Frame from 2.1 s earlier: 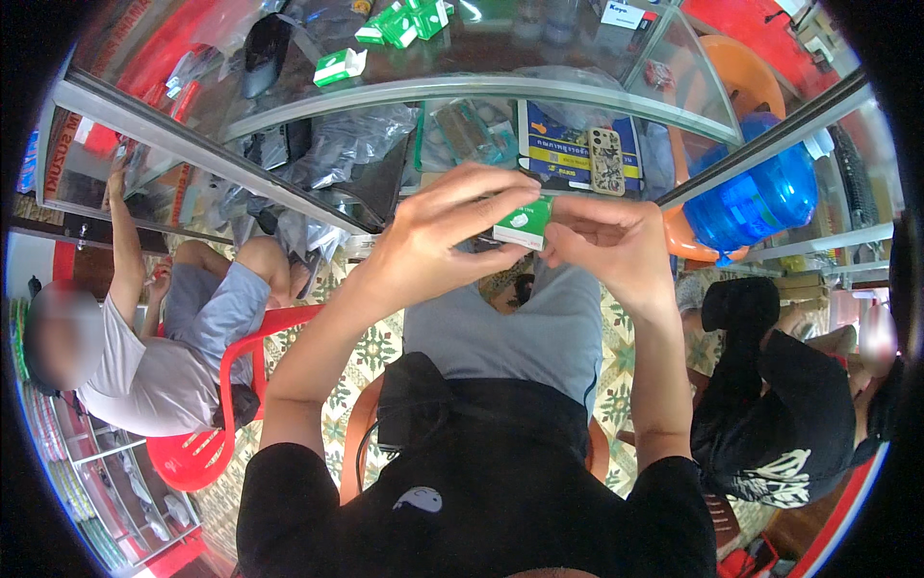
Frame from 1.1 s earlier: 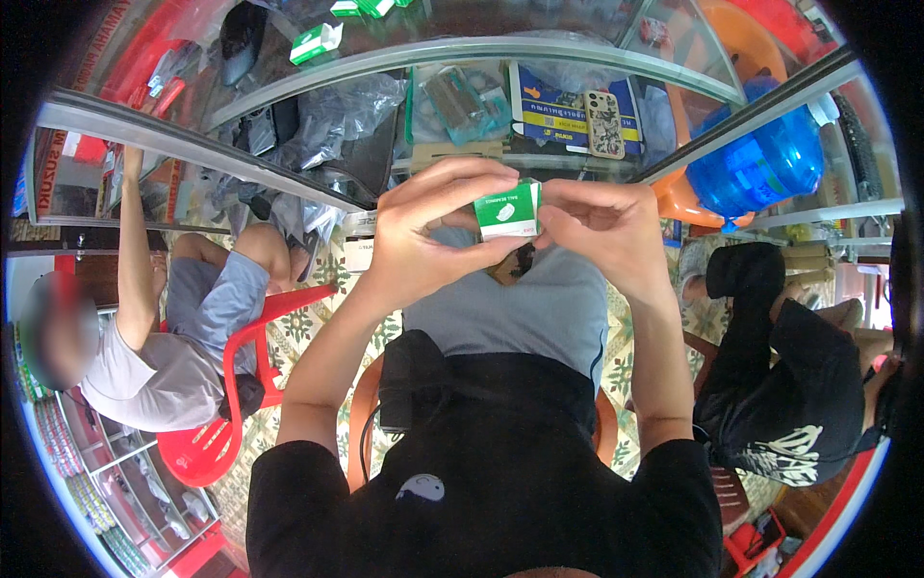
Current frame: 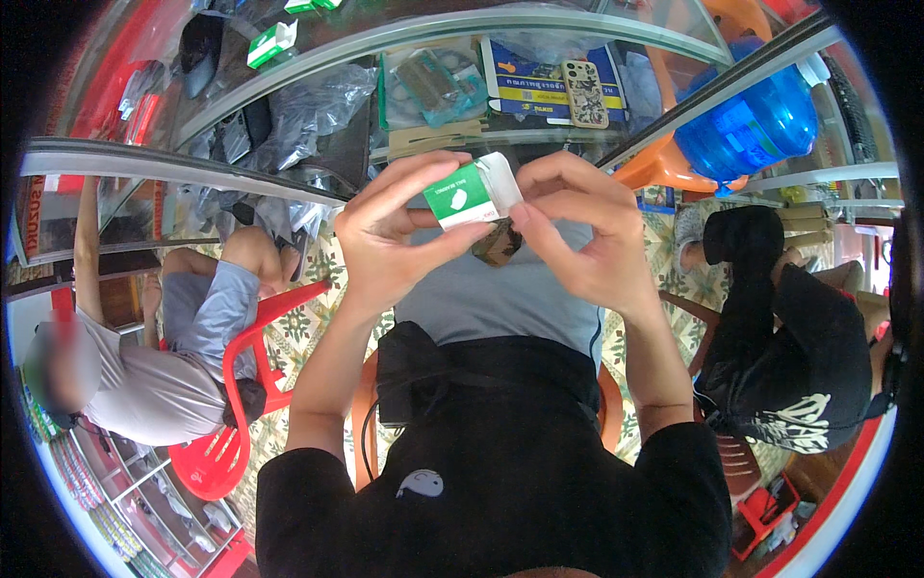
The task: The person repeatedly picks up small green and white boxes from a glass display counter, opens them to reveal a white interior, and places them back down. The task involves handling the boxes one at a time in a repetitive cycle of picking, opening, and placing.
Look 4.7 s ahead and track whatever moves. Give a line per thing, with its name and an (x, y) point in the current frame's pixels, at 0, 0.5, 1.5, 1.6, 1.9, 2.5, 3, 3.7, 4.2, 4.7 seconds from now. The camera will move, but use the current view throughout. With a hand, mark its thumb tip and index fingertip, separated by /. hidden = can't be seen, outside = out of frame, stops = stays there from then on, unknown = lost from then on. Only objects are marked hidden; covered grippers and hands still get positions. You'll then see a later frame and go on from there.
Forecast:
small green and white box: (462, 197) (488, 209) (426, 201) (418, 190) (354, 136) (264, 50) stops
small green and white box: hidden hidden hidden hidden hidden hidden hidden (471, 123) (489, 169) (487, 202)
bearing in clear and red wrapper: hidden hidden (647, 32) (641, 14) stops
left hand: (478, 229)/(460, 161) (492, 230)/(495, 187) (436, 225)/(415, 173) (428, 219)/(403, 168) (366, 161)/(338, 121) (286, 15)/outside outside (447, 126)/(434, 14) (464, 201)/(491, 134) (461, 220)/(495, 174)
right hand: (516, 218)/(515, 206) (515, 215)/(507, 197) (666, 48)/(654, 50) (658, 21)/(660, 21) (649, 33)/(658, 18) (659, 77)/(669, 62) (628, 103)/(635, 92) (511, 173)/(510, 105) (496, 195)/(486, 148) (514, 207)/(499, 174)

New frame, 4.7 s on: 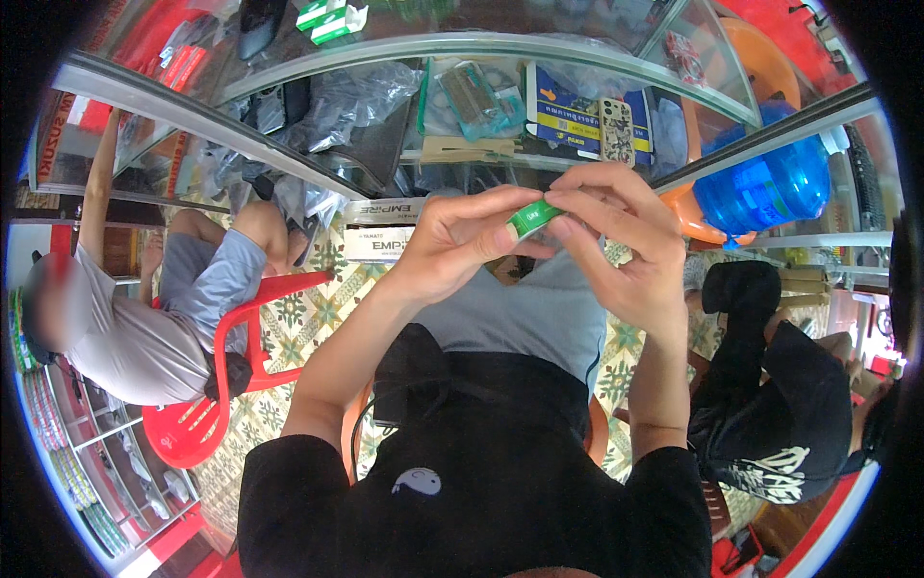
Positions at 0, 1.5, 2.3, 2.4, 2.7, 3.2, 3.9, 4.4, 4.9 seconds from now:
small green and white box: (534, 218) (519, 234) (514, 231) (516, 232) (521, 243) (488, 220) (454, 219) (338, 19) hidden
bearing in clear and red wrapper: hidden hidden (535, 229) (538, 229) (570, 207) (618, 171) (649, 38) (649, 38) (655, 45)
left hand: (508, 230)/(544, 194) (490, 207)/(526, 200) (514, 252)/(517, 191) (514, 254)/(522, 194) (512, 264)/(534, 215) (493, 243)/(494, 188) (461, 243)/(453, 189) (342, 44)/(336, 7) outside
right hand: (557, 228)/(553, 195) (559, 243)/(553, 213) (562, 249)/(558, 229) (557, 246)/(555, 224) (546, 250)/(543, 230) (646, 180)/(640, 172) (653, 60)/(654, 49) (652, 72)/(656, 60) (646, 124)/(652, 116)

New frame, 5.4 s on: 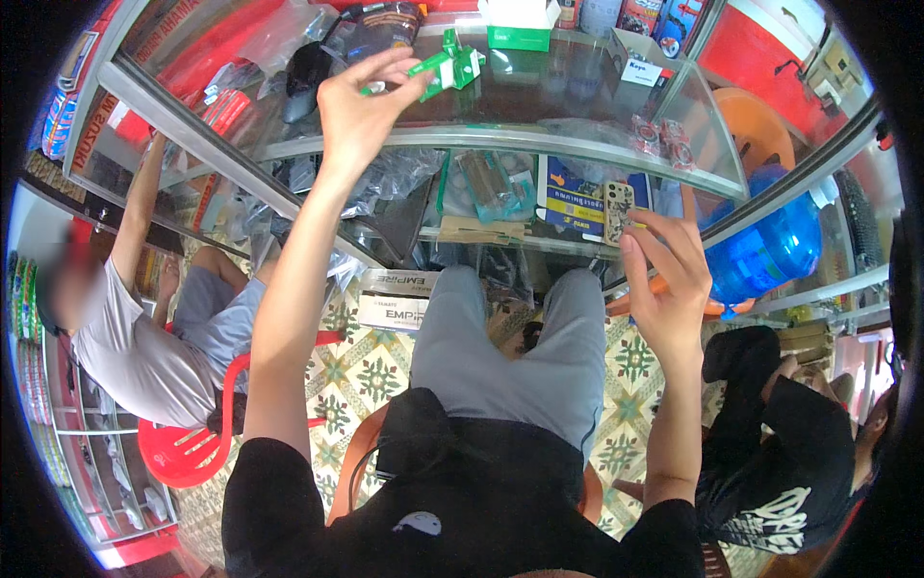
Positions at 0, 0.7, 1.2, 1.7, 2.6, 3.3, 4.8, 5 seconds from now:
small green and white box: (430, 72) (543, 267) (532, 281) (531, 295) (513, 288) (528, 304) (476, 272) (472, 274)
bearing in clear and red wrapper: hidden hidden hidden hidden hidden hidden (627, 219) (673, 129)
left hand: (427, 81)/(411, 56) (518, 295)/(537, 235) (516, 291)/(526, 248) (532, 318)/(537, 268) (521, 313)/(517, 255) (528, 320)/(537, 278) (486, 297)/(475, 248) (475, 299)/(466, 250)
right hand: (627, 243)/(631, 229) (556, 287)/(557, 251) (564, 293)/(558, 268) (557, 302)/(555, 275) (556, 310)/(548, 296) (545, 311)/(539, 302) (642, 229)/(642, 228) (676, 141)/(678, 135)

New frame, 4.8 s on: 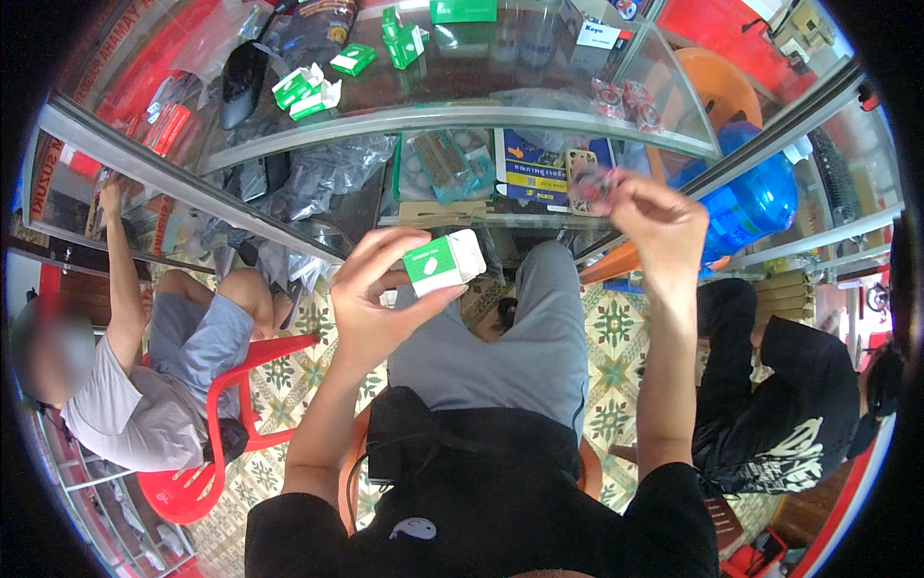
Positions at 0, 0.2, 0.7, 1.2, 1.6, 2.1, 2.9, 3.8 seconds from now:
small green and white box: (437, 264) (434, 266) (367, 221) (304, 92) stops
small green and white box: (352, 59) (352, 59) (352, 59) (352, 59) (352, 59) (364, 57) (507, 234) (494, 259)
bearing in clear and red wrapper: (593, 189) (636, 92) (607, 75) stops
left hand: (452, 288)/(434, 238) (441, 290)/(424, 240) (381, 242)/(359, 198) (316, 110)/(313, 84) (315, 98)/(312, 70) (367, 64)/(351, 44) (497, 261)/(493, 194) (500, 278)/(511, 228)
right hand: (610, 198)/(610, 198) (640, 103)/(642, 97) (626, 76)/(622, 65) (628, 173)/(627, 160) (641, 209)/(639, 196) (626, 226)/(626, 215) (519, 247)/(514, 196) (530, 278)/(528, 255)

